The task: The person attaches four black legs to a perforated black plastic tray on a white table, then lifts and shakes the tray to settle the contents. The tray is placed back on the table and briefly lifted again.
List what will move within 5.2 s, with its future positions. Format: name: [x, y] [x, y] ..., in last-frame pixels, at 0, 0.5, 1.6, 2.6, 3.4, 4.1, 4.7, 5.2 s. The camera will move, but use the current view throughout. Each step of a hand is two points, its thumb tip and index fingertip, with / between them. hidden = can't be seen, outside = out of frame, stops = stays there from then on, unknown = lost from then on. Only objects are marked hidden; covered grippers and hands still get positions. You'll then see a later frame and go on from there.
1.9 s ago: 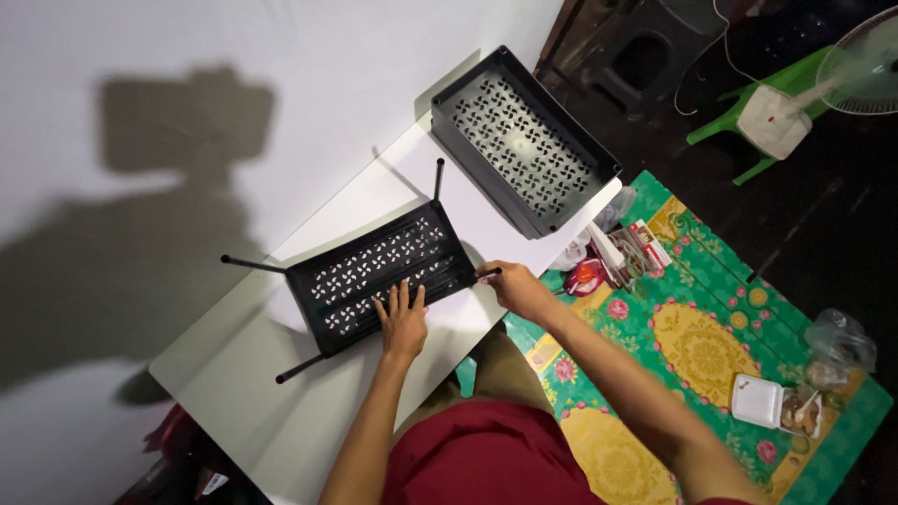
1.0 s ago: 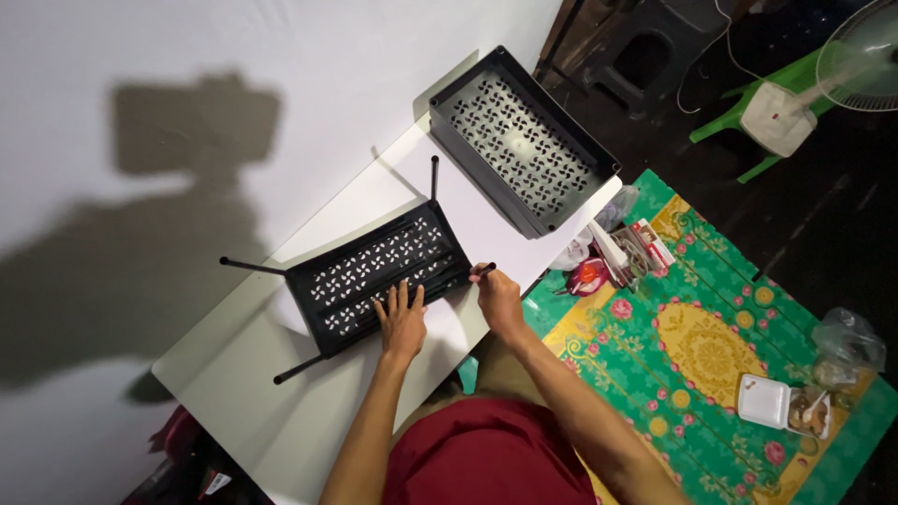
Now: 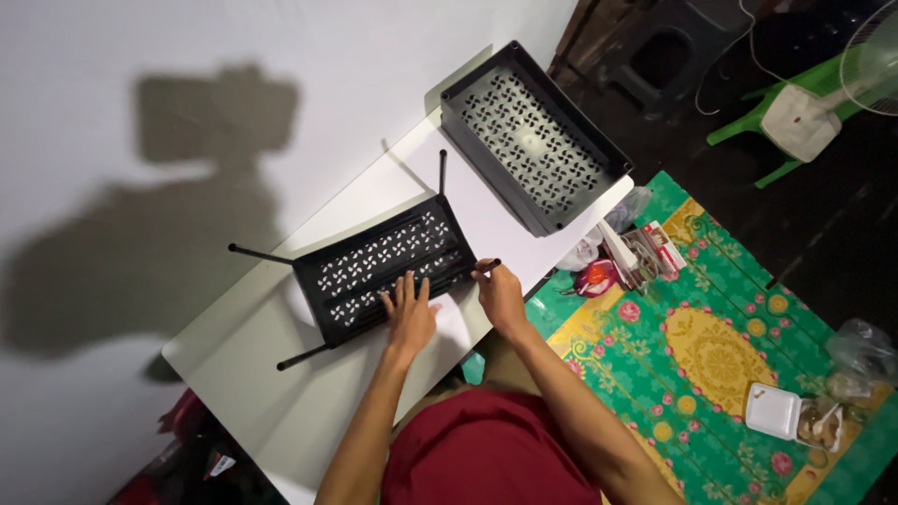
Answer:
black perforated tray with legs: [386, 269] [385, 269] [400, 258] [380, 249] [383, 263] stops
black plastic leg rod: [487, 267] [489, 274] [487, 286] [469, 273] [491, 256] [483, 260] [480, 265] [483, 268]
left hand: [441, 305]/[427, 277] [515, 263]/[499, 278] [515, 277]/[499, 294] [413, 293]/[413, 291] [434, 296]/[435, 294] stops
right hand: [477, 273]/[480, 267] [482, 288]/[486, 283] [484, 299]/[483, 295] [443, 269]/[463, 290] [486, 228]/[488, 258] [456, 256]/[477, 273] [455, 257]/[470, 277] [472, 244]/[477, 272]

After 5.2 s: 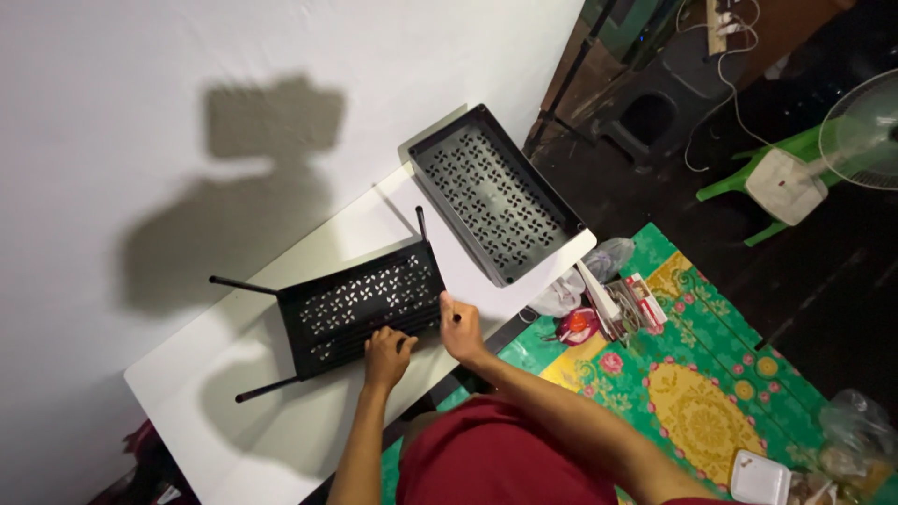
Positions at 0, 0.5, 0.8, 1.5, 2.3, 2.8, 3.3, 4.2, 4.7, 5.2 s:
black plastic leg rod: [455, 317] [455, 319] [450, 322] [461, 334] [461, 327] [464, 331] [465, 324] stops
left hand: [416, 340]/[409, 343] [419, 341]/[410, 344] [419, 342]/[408, 345] [458, 339]/[455, 339] [457, 335]/[456, 330] [463, 336]/[460, 315] [462, 332]/[458, 327] [463, 335]/[460, 324] [464, 332]/[460, 326] [459, 328]/[453, 312]
right hand: [443, 294]/[449, 321] [430, 317]/[443, 332] [432, 310]/[446, 330] [439, 325]/[433, 335] [438, 315]/[439, 333] [462, 306]/[451, 332] [448, 304]/[452, 334] [458, 297]/[455, 325] [460, 300]/[453, 325] [450, 302]/[447, 333]

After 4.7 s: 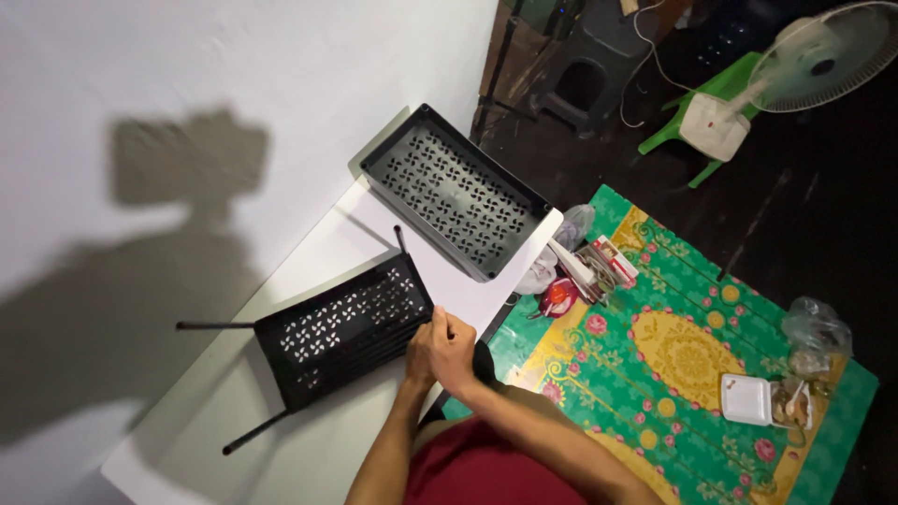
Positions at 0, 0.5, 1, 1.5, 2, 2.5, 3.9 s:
black plastic leg rod: [448, 332] [440, 330] [433, 338] [433, 342] [435, 342] [452, 330] [458, 316]
right hand: [438, 306]/[436, 332] [429, 309]/[430, 340] [414, 347]/[427, 351] [417, 320]/[420, 343] [418, 324]/[424, 344] [449, 301]/[445, 326] [450, 283]/[444, 309]

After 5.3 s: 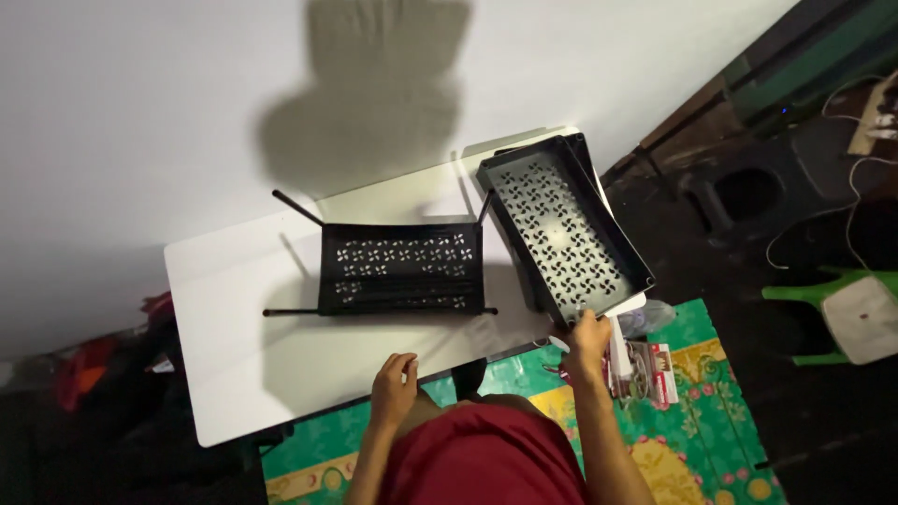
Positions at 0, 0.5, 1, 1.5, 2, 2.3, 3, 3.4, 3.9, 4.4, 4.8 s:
black perforated plastic tray: [564, 231] [571, 186] [393, 205] [337, 250] [338, 248] [340, 249] [353, 244] [363, 240] stops
left hand: [415, 362]/[414, 356] [386, 344]/[386, 339] [236, 328]/[229, 306] [196, 315]/[225, 289] [214, 317]/[232, 298] [227, 325]/[235, 306] [236, 323]/[242, 294] [234, 321]/[247, 289] [239, 306]/[260, 279] [235, 309]/[257, 289] [233, 314]/[257, 284]
right hand: [586, 311]/[583, 300] [602, 295]/[591, 288] [505, 264]/[498, 267] [456, 276]/[453, 275] [456, 271]/[451, 271] [466, 264]/[463, 270] [481, 265]/[466, 247] [521, 281]/[501, 261] [503, 285]/[489, 262] [491, 285]/[481, 260] [495, 292]/[485, 265]

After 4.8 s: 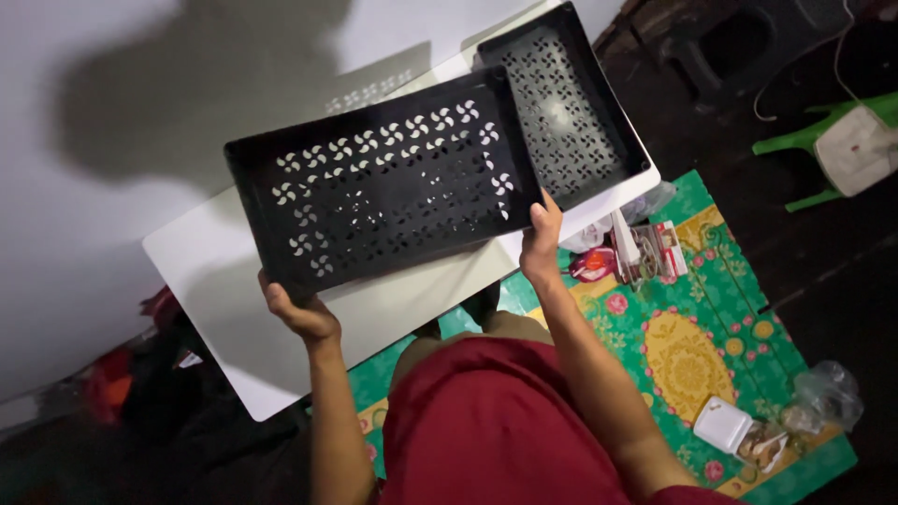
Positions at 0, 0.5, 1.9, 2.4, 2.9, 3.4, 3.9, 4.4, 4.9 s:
black perforated plastic tray: [386, 180] [373, 189] [356, 200] [348, 203] [389, 184] [402, 192] [400, 186] [384, 173] [402, 164]
left hand: [270, 285]/[281, 249] [248, 285]/[266, 258] [273, 238]/[210, 245] [269, 241]/[241, 251] [264, 287]/[286, 257] [301, 291]/[315, 266] [306, 289]/[298, 276] [308, 266]/[311, 242] [318, 266]/[324, 237]
right hand: [538, 207]/[517, 181] [520, 178]/[511, 163] [478, 128]/[529, 81] [453, 139]/[493, 93] [321, 255]/[314, 227] [209, 357]/[183, 292] [314, 318]/[261, 278] [364, 327]/[323, 302] [391, 329]/[357, 307]

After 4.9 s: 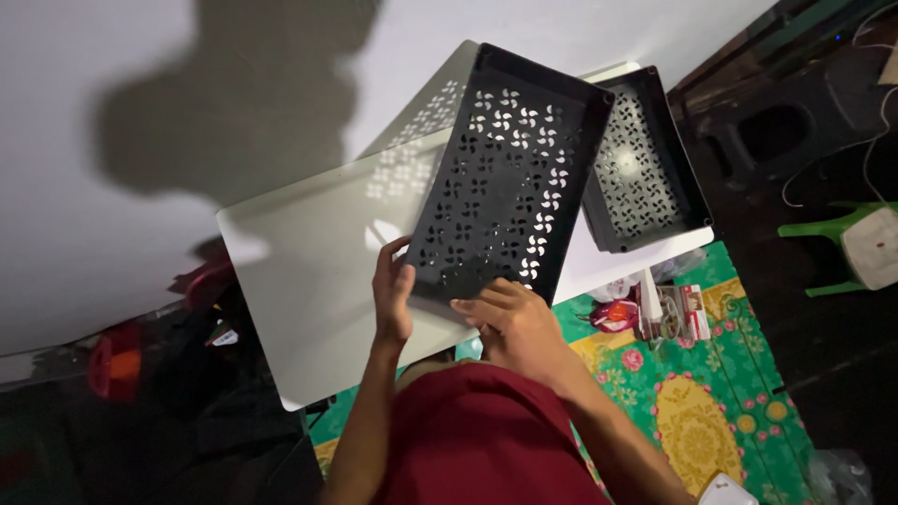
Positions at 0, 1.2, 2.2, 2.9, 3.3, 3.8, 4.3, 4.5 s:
black perforated tray with legs: hidden [474, 207] [465, 207] [486, 227] [477, 231] hidden hidden hidden
black perforated plastic tray: [509, 180] [504, 176] [493, 180] [508, 195] [501, 188] [484, 202] [475, 213] [475, 212]
left hand: [406, 264]/[409, 237] [413, 287]/[420, 261] [401, 265]/[397, 241] [467, 279]/[446, 248] [399, 229]/[383, 209] [334, 181]/[360, 173] [346, 218]/[346, 206] [333, 214]/[341, 209]
right hand: [483, 331]/[457, 305] [494, 305]/[479, 294] [496, 310]/[474, 298] [574, 283]/[592, 267] [625, 217]/[626, 207] [608, 201]/[608, 190] [593, 191]/[593, 181] [592, 193]/[592, 184]

